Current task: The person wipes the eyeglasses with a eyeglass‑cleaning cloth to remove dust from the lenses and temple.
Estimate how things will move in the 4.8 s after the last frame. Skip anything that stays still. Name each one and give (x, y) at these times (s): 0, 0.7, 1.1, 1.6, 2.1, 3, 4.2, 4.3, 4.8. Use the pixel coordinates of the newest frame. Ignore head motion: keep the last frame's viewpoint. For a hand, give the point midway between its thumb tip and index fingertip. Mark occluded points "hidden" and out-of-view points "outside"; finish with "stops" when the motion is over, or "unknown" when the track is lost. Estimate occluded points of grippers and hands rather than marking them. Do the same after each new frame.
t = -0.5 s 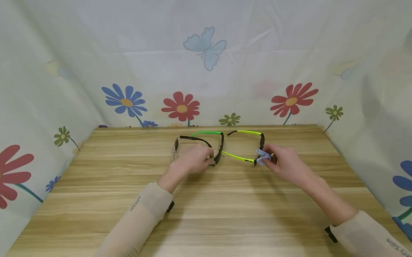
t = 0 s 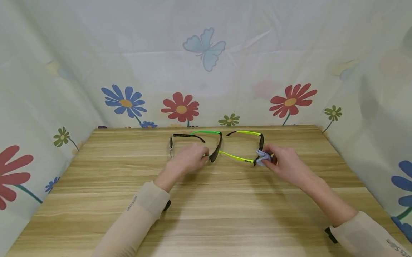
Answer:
sunglasses with green temples: (214, 146) (217, 144) (217, 143) (223, 145) (226, 150) (223, 152) (224, 155) stops
light blue cleaning cloth: (263, 157) (261, 157) (257, 156) (249, 158) (238, 159) (225, 161) (233, 158) (232, 159) (223, 167)
left hand: (211, 159) (211, 154) (211, 152) (214, 156) (216, 159) (217, 161) (217, 164) stops
right hand: (263, 159) (261, 159) (258, 158) (249, 160) (239, 157) (225, 166) (233, 159) (232, 160) (225, 169)

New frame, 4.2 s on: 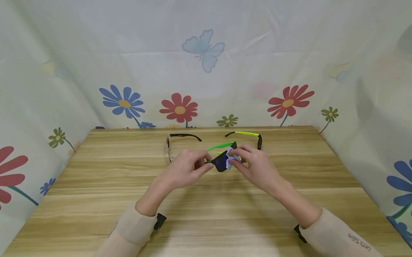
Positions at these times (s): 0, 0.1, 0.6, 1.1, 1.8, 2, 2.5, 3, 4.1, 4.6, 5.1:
light blue cleaning cloth: (232, 158) (231, 159) (222, 168) (221, 167) (232, 158) (230, 159) (221, 166) (224, 163) (220, 165) (226, 161) (234, 153)
right hand: (232, 159) (231, 160) (224, 170) (223, 169) (233, 161) (231, 162) (222, 169) (224, 165) (219, 167) (225, 162) (233, 156)

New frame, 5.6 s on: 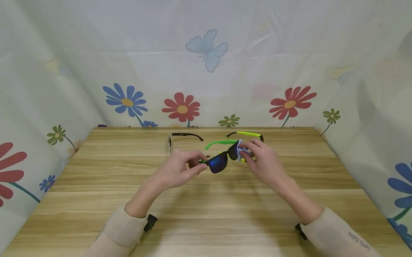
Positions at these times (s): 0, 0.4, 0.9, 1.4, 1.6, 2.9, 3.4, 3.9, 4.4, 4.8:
light blue cleaning cloth: (242, 150) (243, 150) (239, 153) (244, 150) (245, 150) (242, 154) (248, 150) (247, 148) (238, 157) (237, 165)
right hand: (242, 151) (243, 151) (238, 155) (243, 150) (244, 150) (241, 153) (247, 150) (248, 148) (238, 159) (235, 167)

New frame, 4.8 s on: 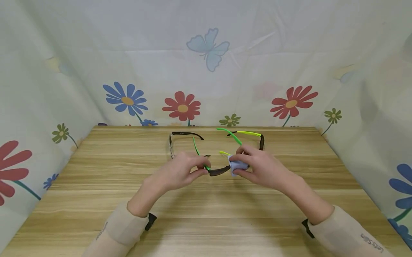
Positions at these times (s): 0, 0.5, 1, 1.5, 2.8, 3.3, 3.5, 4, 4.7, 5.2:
sunglasses with green temples: (227, 161) (229, 164) (230, 165) (232, 164) (231, 158) (233, 158) (235, 159) stops
light blue cleaning cloth: (237, 165) (234, 168) (236, 170) (237, 169) (233, 163) (229, 163) (225, 166) (224, 165) stops
right hand: (235, 167) (234, 170) (236, 173) (238, 171) (233, 166) (230, 164) (227, 167) (224, 163) (220, 164) (221, 166)

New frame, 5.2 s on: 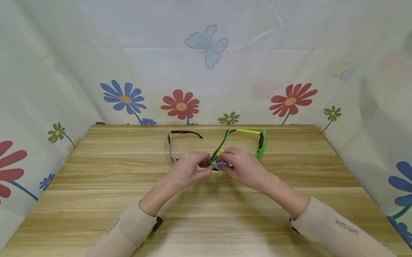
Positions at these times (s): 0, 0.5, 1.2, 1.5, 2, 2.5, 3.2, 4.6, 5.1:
sunglasses with green temples: (235, 161) (235, 161) (234, 161) (235, 161) (236, 161) (234, 160) (237, 162) (226, 153) (228, 153)
light blue cleaning cloth: (220, 165) (220, 162) (220, 165) (220, 164) (223, 159) (220, 163) (222, 162) (232, 156) (233, 156)
left hand: (217, 165) (217, 167) (216, 165) (216, 165) (217, 166) (216, 165) (218, 167) (210, 159) (212, 159)
right hand: (220, 164) (220, 159) (219, 165) (219, 163) (222, 158) (222, 163) (221, 162) (232, 154) (234, 155)

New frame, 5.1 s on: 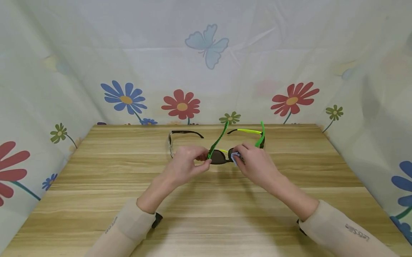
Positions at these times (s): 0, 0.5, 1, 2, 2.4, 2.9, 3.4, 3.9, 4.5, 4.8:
sunglasses with green temples: (230, 153) (230, 154) (232, 155) (230, 157) (230, 157) (229, 159) (226, 159) (223, 158) stops
left hand: (214, 159) (214, 159) (216, 160) (214, 161) (215, 161) (214, 162) (211, 161) (208, 159) (205, 157) (205, 157)
right hand: (235, 155) (241, 153) (236, 155) (240, 157) (236, 159) (237, 161) (239, 161) (240, 160) (245, 163) (246, 164)

